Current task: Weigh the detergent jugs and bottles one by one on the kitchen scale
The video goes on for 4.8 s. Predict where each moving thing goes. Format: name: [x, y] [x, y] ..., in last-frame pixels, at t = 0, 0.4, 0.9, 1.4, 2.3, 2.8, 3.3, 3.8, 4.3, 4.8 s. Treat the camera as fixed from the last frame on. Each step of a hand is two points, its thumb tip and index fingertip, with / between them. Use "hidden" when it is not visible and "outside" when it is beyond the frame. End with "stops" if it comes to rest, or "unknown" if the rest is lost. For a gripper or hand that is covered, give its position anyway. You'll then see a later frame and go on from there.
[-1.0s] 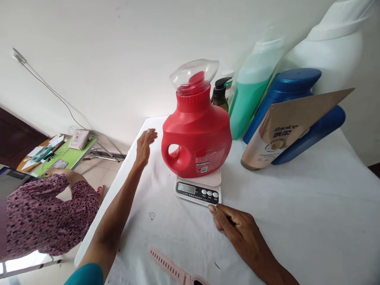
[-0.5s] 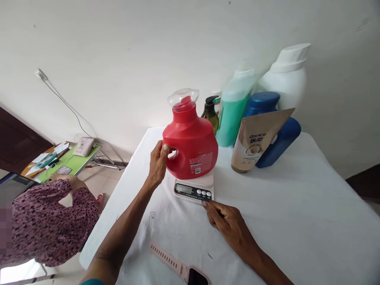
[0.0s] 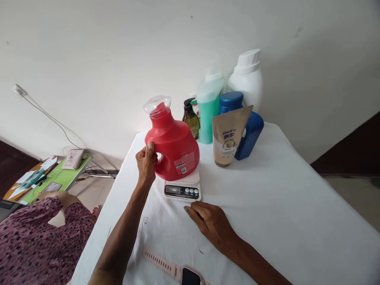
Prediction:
red detergent jug: [172, 147] [196, 146] [285, 156] [281, 155] [278, 156] stops
beige Rejoice tube: [229, 136] [229, 136] [229, 136] [229, 136] [224, 129] [173, 130] [168, 142] stops
left hand: [148, 143]/[148, 160] [167, 143]/[162, 160] [246, 139]/[229, 162] [249, 140]/[238, 158] [233, 134]/[223, 141] [182, 132]/[180, 134] [176, 145]/[174, 146] [152, 155]/[156, 151] [160, 169]/[153, 160] [159, 169]/[153, 161]
right hand: [187, 207]/[199, 221] [184, 212]/[191, 223] [185, 213]/[185, 217] [185, 212]/[188, 220] [188, 209]/[192, 222] stops

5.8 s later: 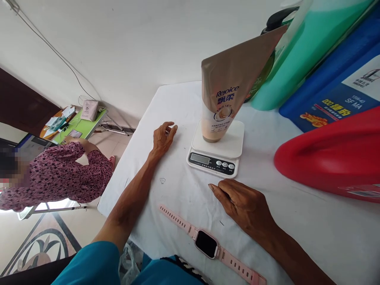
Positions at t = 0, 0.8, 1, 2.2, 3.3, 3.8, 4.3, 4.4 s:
beige Rejoice tube: [224, 93] [224, 93] [224, 93] [175, 52] [181, 54] stops
dark olive pump bottle: [265, 71] [265, 71] [265, 71] [265, 71] [265, 71] [261, 61] [239, 56] [235, 55]
left hand: [176, 127]/[176, 125] [178, 114]/[183, 116] [179, 108]/[186, 109] [184, 57]/[180, 61] [189, 60]/[178, 64] [274, 71]/[262, 50] unknown
right hand: [213, 186]/[225, 201] [213, 186]/[225, 200] [213, 186]/[223, 199] [217, 185]/[227, 199] [220, 183]/[227, 197] stops

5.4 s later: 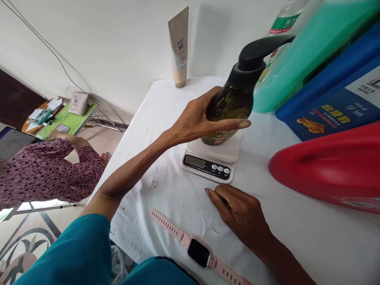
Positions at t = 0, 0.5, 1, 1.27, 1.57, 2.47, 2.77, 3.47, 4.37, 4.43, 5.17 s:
dark olive pump bottle: [232, 103] [234, 110] [234, 110] [234, 110] [234, 110] [234, 110] [234, 110] [217, 93] [197, 49] [197, 48] [201, 48]
left hand: [250, 122]/[235, 107] [190, 99]/[205, 102] [199, 107]/[205, 120] [201, 109]/[201, 130] [200, 109]/[204, 128] [202, 108]/[203, 126] [197, 103]/[205, 115] [229, 112]/[212, 102] [206, 64]/[192, 60] [205, 64]/[191, 61] [276, 54]/[256, 32]

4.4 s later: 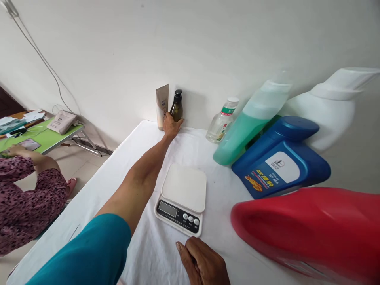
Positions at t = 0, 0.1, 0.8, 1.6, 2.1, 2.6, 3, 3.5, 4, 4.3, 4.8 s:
small clear bottle with white cap: [221, 122] [221, 122] [224, 120] [195, 139] [191, 168] [191, 168] [191, 168] [191, 168] [191, 168] [191, 168] [180, 156]
left hand: [183, 119]/[173, 114] [183, 119]/[173, 114] [226, 127]/[214, 110] [203, 149]/[195, 135] [200, 182]/[195, 162] [170, 155]/[176, 156] [154, 159]/[160, 167] [156, 160]/[161, 168] [158, 161]/[161, 169] [181, 183]/[171, 159] [188, 169]/[175, 153]

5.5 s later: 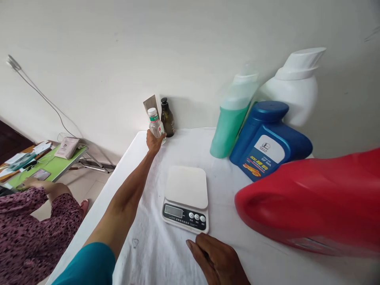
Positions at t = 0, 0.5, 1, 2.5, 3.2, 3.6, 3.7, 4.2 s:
small clear bottle with white cap: [157, 127] [145, 126] stops
translucent jug of green liquid: [233, 115] [233, 115] [230, 114] [184, 141] [180, 151] [184, 149] stops
left hand: [165, 134]/[155, 131] [188, 130]/[168, 118] [242, 124]/[226, 114] [179, 139]/[160, 153] [149, 161]/[154, 162] [137, 168]/[147, 177] [139, 171]/[149, 180] [144, 172]/[150, 182]

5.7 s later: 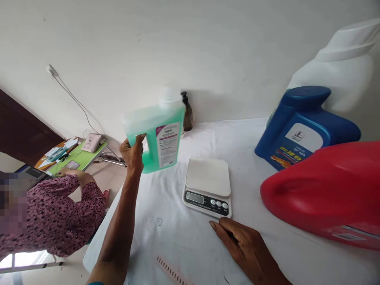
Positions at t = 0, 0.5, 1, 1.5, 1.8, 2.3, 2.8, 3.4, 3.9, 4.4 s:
translucent jug of green liquid: [157, 136] [143, 126] [152, 121] [157, 117] stops
blue motor oil jug: [306, 131] [306, 131] [306, 131] [306, 131] [306, 131] [297, 130] [282, 135] [202, 144] [207, 150] [207, 150]
left hand: [144, 132]/[136, 147] [136, 121]/[133, 135] [145, 116]/[146, 127] [166, 115]/[145, 113] [298, 110]/[265, 95] [338, 107]/[312, 105] [309, 127]/[283, 120] [208, 137]/[199, 131] [213, 145]/[204, 137] [168, 136]/[184, 140]

